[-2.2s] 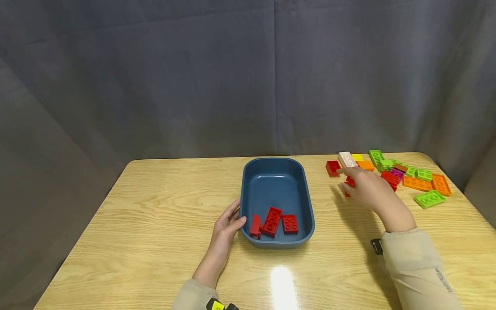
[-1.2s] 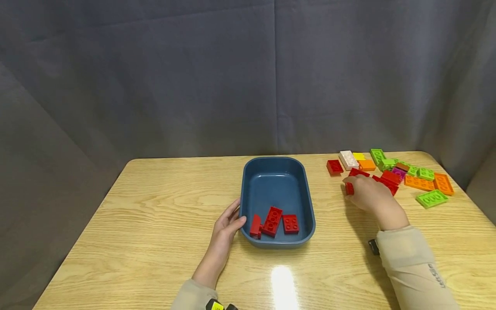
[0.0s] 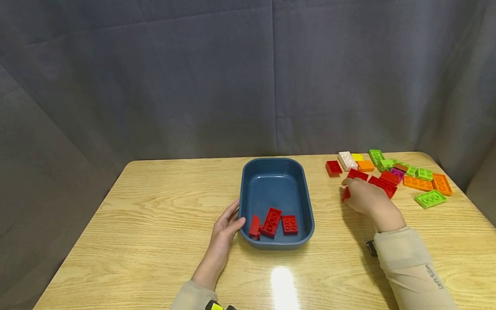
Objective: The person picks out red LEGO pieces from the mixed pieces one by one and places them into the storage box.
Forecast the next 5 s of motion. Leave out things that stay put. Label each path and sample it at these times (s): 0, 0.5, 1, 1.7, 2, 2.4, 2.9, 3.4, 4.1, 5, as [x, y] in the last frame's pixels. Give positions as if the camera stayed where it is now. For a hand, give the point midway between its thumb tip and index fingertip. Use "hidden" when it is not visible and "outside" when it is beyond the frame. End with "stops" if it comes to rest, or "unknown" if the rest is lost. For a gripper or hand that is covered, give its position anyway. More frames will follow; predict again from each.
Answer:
small square red brick: [347, 193] [340, 187] [333, 183] [322, 182] [317, 184] [311, 187] [303, 193] [296, 199] [291, 205] [292, 209]
right hand: [340, 191] [331, 186] [326, 183] [316, 181] [310, 182] [305, 185] [297, 190] [290, 196] [287, 201] [288, 206]

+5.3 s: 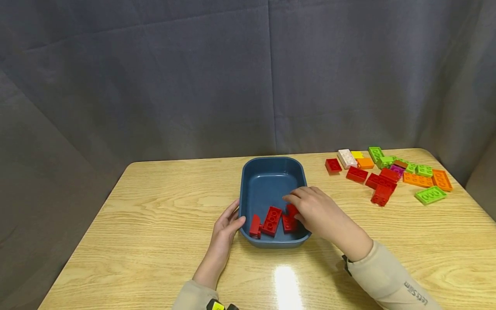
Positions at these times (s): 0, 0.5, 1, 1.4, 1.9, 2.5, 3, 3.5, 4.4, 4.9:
right hand: [289, 205] [290, 201] [296, 194] [306, 187] [318, 182] [330, 181] [337, 178] [357, 182] unknown

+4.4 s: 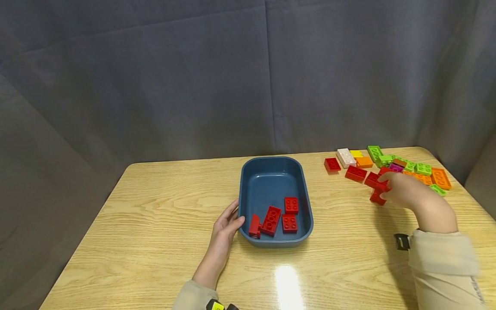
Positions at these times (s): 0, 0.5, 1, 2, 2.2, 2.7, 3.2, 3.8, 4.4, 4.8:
red rectangular brick: [378, 197] [378, 195] [375, 193] [367, 195] [366, 195] [364, 195] [364, 194] [362, 189] [352, 186] [348, 184]

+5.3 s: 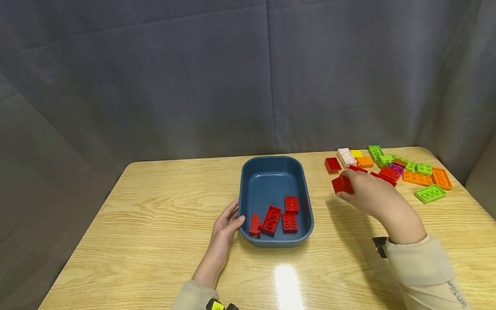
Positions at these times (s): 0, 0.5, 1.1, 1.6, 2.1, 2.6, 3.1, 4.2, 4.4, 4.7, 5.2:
red rectangular brick: [342, 184] [334, 183] [320, 180] [303, 185] [291, 194] [288, 201] [286, 205] stops
right hand: [335, 186] [327, 182] [315, 180] [299, 185] [288, 193] [286, 199] [284, 203] [282, 205] [283, 204] [285, 202] [293, 193]

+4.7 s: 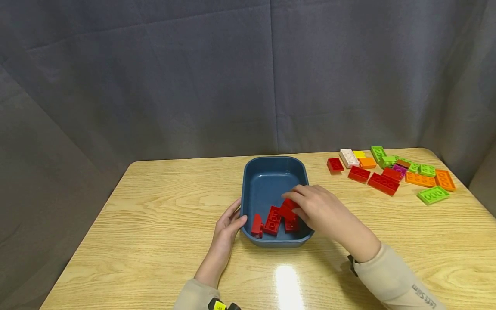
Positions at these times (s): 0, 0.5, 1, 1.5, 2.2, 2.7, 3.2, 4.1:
right hand: [287, 202] [295, 194] [302, 188] [307, 185] [316, 182] [321, 182] [331, 181] [353, 177]

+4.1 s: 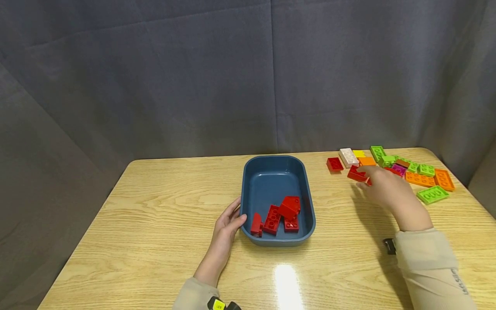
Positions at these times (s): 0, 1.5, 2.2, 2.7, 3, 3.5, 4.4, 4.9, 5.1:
long red brick: hidden [379, 181] [377, 187] [375, 189] [373, 190] [372, 189] [361, 178] [352, 176] [347, 176]
right hand: [353, 177] [375, 181] [373, 184] unknown

